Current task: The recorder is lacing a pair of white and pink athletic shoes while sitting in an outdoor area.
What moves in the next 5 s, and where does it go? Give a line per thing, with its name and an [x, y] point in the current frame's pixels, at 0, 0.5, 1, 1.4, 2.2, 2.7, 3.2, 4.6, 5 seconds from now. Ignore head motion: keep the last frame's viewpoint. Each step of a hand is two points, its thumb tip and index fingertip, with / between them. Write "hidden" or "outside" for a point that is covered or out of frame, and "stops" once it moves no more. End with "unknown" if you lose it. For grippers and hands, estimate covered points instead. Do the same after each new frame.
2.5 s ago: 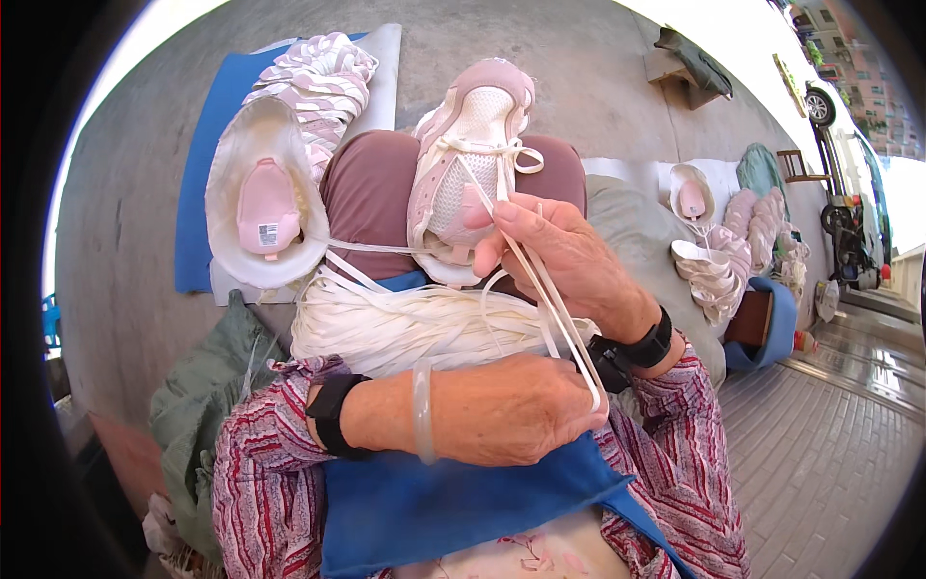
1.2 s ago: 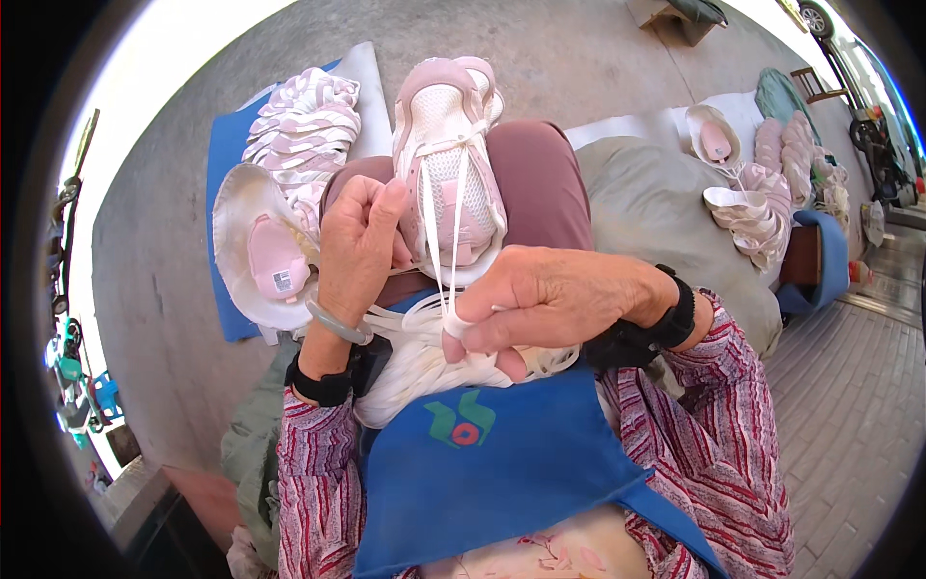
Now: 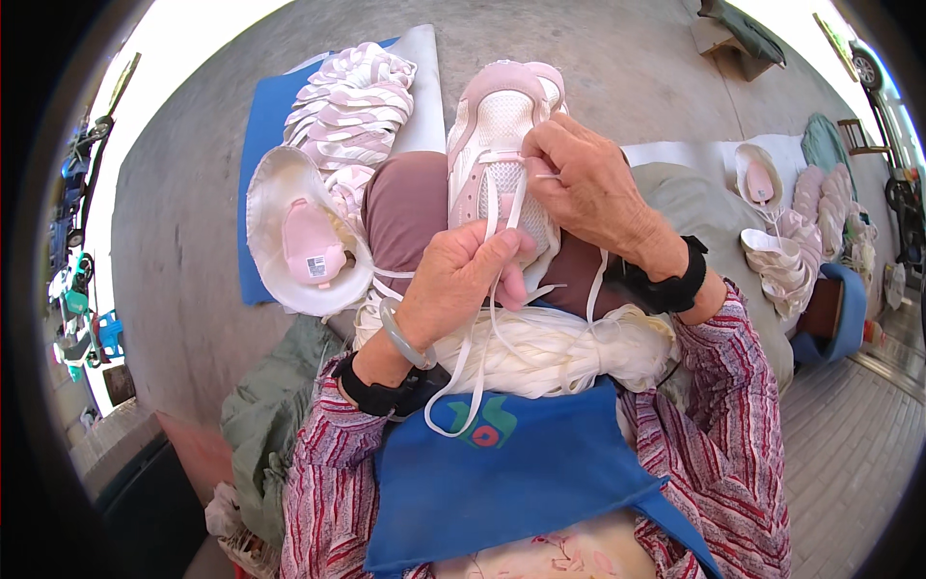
white and pink sneaker upper: [501, 171] [506, 174] [480, 149] [480, 144] [514, 149] [493, 168] stops
white flat shoelace: [495, 217] [514, 211] [492, 222] [497, 195] [534, 189] [489, 224] [481, 229] [429, 181] [367, 126]
left hand: [507, 234]/[524, 256] [524, 255]/[527, 276] [511, 234]/[517, 245] [492, 236]/[498, 246] [550, 251]/[553, 259] [500, 253]/[511, 288] [471, 257]/[490, 295] [239, 223]/[233, 266] [180, 153]/[169, 182]
right hand: [529, 163]/[533, 157] [561, 146]/[564, 148] [523, 137]/[526, 132] [529, 141]/[532, 128] [555, 139]/[568, 140] [535, 185]/[532, 169] [526, 169]/[528, 156] [694, 148]/[656, 159] [590, 197]/[568, 224]

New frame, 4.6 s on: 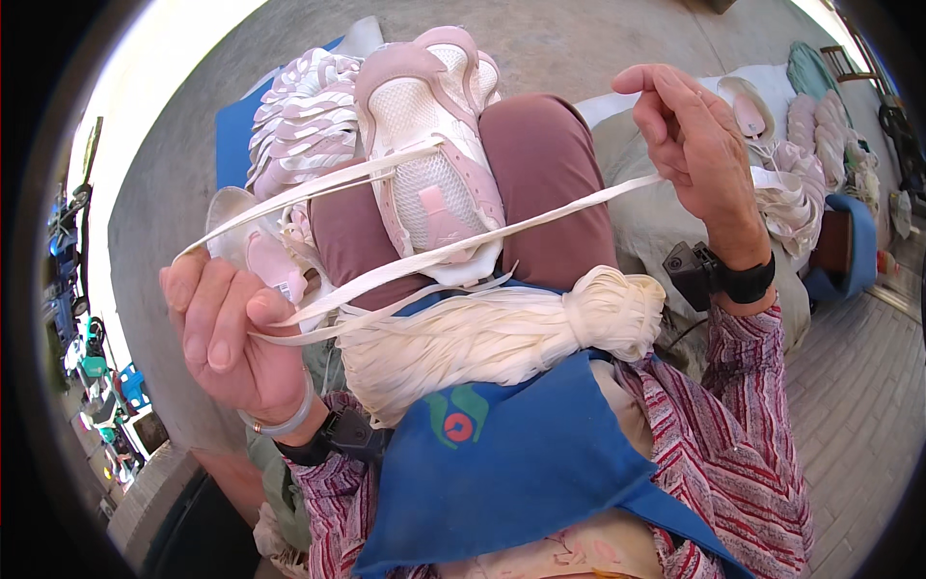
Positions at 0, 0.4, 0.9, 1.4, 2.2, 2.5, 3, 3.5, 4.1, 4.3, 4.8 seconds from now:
white flat shoelace: [333, 181] [264, 143] [189, 291] [467, 295] [444, 196] [424, 188] [461, 201] [444, 205] [417, 161] [431, 159] [422, 156]
left hand: [182, 266]/[182, 309] [119, 222]/[108, 258] [124, 283]/[210, 326] [486, 496]/[480, 473] [441, 190]/[482, 186] [433, 216]/[475, 236] [495, 253]/[522, 281] [461, 242]/[489, 260] [180, 367]/[191, 373] [170, 409]/[172, 411] [161, 434]/[158, 427]
right hand: [658, 79]/[618, 98] [543, 153]/[527, 187] [518, 175]/[508, 173] [456, 208]/[429, 188] [491, 313]/[437, 307] [517, 193]/[498, 185] [457, 177]/[467, 222] [461, 216]/[459, 237] [612, 131]/[606, 150] [654, 112]/[643, 119] [669, 122]/[664, 119]

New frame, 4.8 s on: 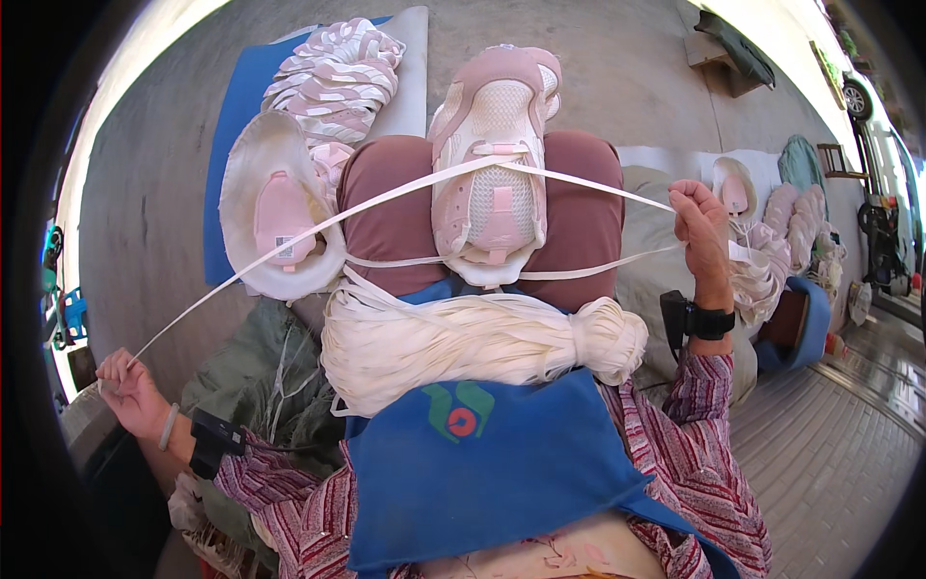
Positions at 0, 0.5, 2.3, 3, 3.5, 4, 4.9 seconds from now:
left hand: [102, 382]/[101, 372] [333, 222]/[346, 200] [423, 208]/[429, 211] [436, 162]/[432, 152] [439, 164]/[426, 155] [459, 164]/[441, 152] [426, 190]/[436, 137]
right hand: [677, 190]/[672, 187] [647, 176]/[650, 167] [569, 216]/[563, 205] [550, 170]/[548, 166] [557, 174]/[553, 174] [553, 178]/[551, 181] [522, 199]/[533, 170]

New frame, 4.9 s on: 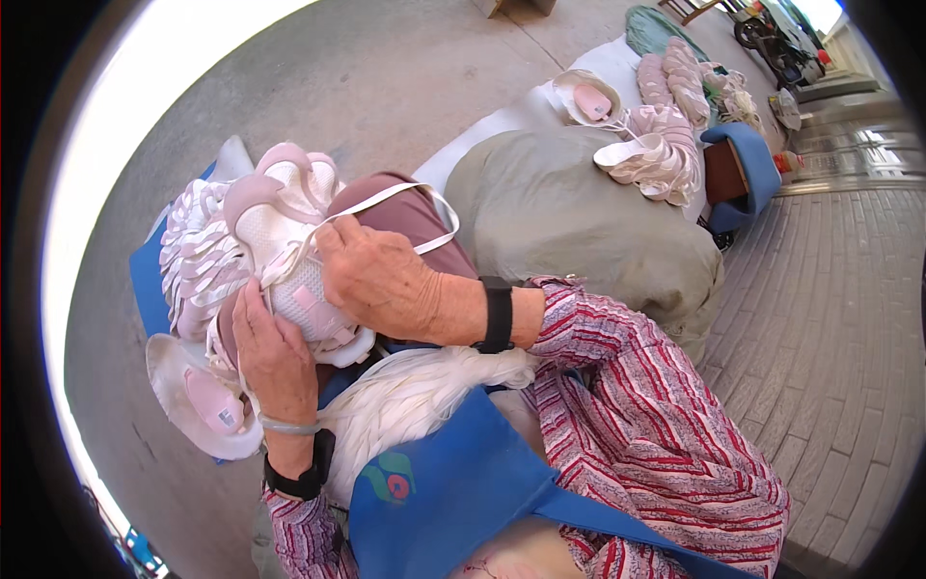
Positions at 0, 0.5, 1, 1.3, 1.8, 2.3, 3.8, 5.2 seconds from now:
white and pink sneaker upper: [289, 261] [291, 263] [297, 264] [293, 262] [287, 239] [302, 239] [304, 261] [304, 261]
white flat shoelace: [297, 253] [284, 256] [288, 261] [309, 255] [293, 242] [311, 247] [310, 324] [317, 305]
left hand: [274, 317]/[251, 278] [281, 309]/[259, 277] [300, 311]/[267, 285] [287, 312]/[266, 283] [276, 297]/[262, 271] [289, 299]/[277, 279] [363, 369]/[369, 359] [324, 334]/[353, 338]
right hand: [339, 276]/[333, 246] [340, 258]/[314, 237] [335, 272]/[323, 259] [301, 310]/[302, 298] [285, 290]/[286, 275] [304, 288]/[302, 279] [349, 315]/[375, 349] [366, 280]/[356, 261]

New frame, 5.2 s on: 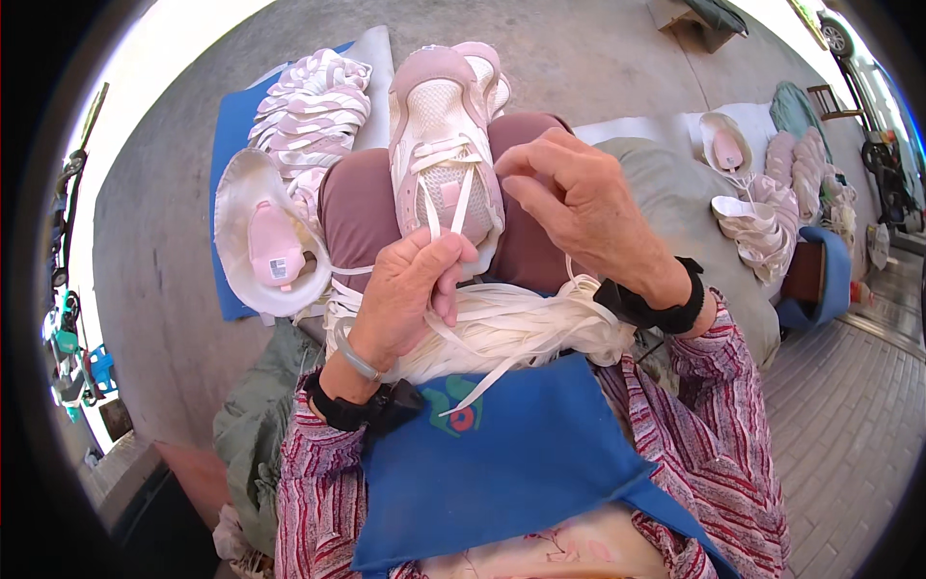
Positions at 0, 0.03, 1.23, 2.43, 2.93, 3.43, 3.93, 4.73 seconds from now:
white flat shoelace: [446, 203] [447, 202] [456, 219] [468, 213] [436, 182] [450, 172] [441, 177] [441, 179]
left hand: [440, 233]/[465, 251] [443, 233]/[468, 254] [450, 260]/[483, 266] [486, 255]/[518, 313] [308, 266]/[340, 277] [141, 372]/[146, 377] [188, 324]/[188, 292] [377, 229]/[379, 224]
right hand: [520, 199]/[514, 178] [507, 184]/[502, 165] [477, 261]/[478, 253] [439, 194]/[420, 220] [525, 191]/[534, 222] [600, 128]/[594, 137] [530, 228]/[521, 212] [572, 202]/[566, 185]

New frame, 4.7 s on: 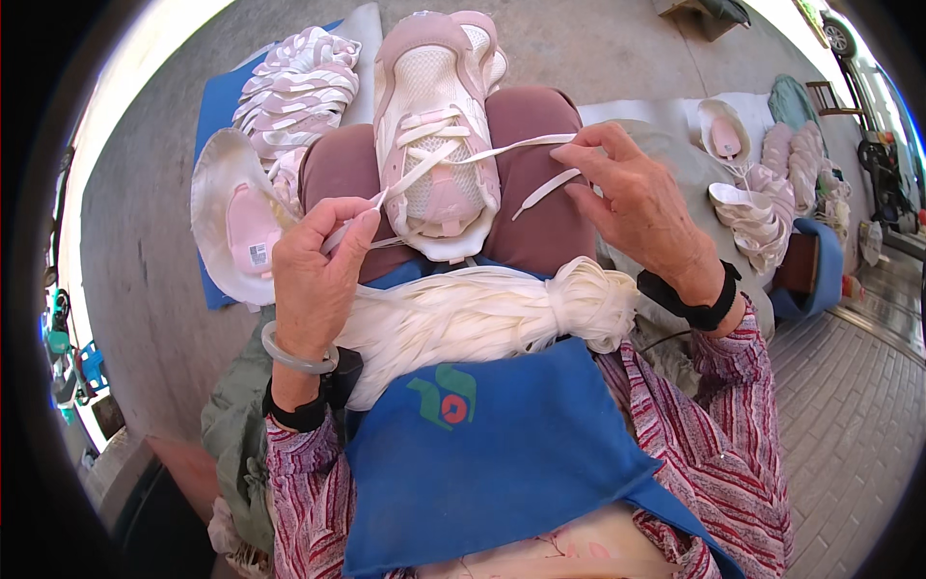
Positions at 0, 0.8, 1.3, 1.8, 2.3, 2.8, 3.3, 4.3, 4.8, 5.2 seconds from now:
white flat shoelace: [438, 155] [437, 147] [438, 146] [436, 146] [438, 140] [433, 135] [435, 139] [444, 148] [432, 146] [421, 136]
left hand: [367, 210]/[368, 203] [374, 171]/[376, 170] [373, 158]/[378, 159] [383, 163]/[382, 160] [390, 160]/[385, 152] [386, 187]/[385, 135] [390, 181]/[407, 151] [434, 228]/[450, 214] [409, 194]/[411, 178] [398, 190]/[402, 182]
right hand: [578, 184]/[573, 165] [515, 154]/[511, 149] [501, 146]/[502, 144] [504, 143]/[512, 146] [493, 175]/[496, 150] [492, 171]/[476, 151] [448, 265]/[455, 252] [517, 173]/[501, 155] [485, 191]/[485, 179] [469, 178]/[465, 163]

